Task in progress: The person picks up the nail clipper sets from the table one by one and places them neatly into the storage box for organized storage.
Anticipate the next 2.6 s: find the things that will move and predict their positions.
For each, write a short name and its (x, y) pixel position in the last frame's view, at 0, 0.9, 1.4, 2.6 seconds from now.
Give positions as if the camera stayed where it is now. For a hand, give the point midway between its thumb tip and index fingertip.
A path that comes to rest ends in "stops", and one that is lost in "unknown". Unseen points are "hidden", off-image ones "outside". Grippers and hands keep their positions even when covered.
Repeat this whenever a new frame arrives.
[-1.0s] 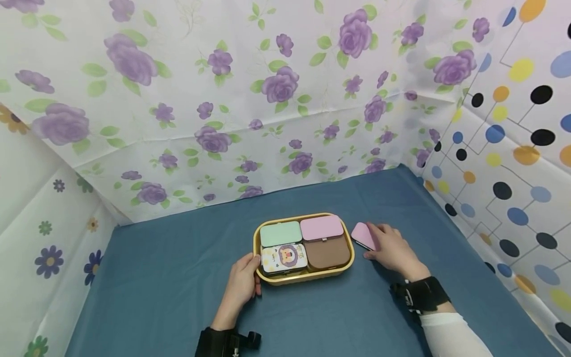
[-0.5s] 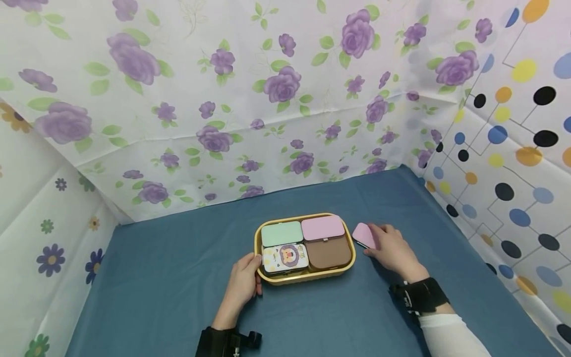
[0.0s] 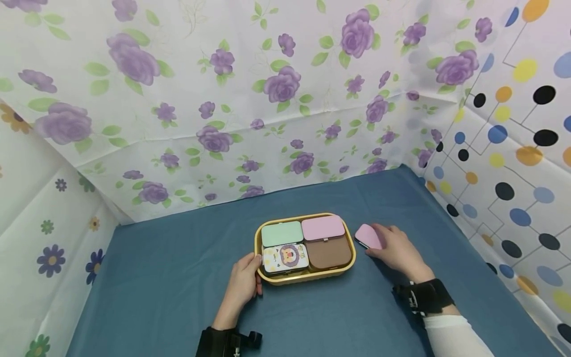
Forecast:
pink nail clipper case: (369, 237) (364, 225) (343, 238) (328, 253)
right hand: (363, 235) (357, 223) (336, 240) (323, 256)

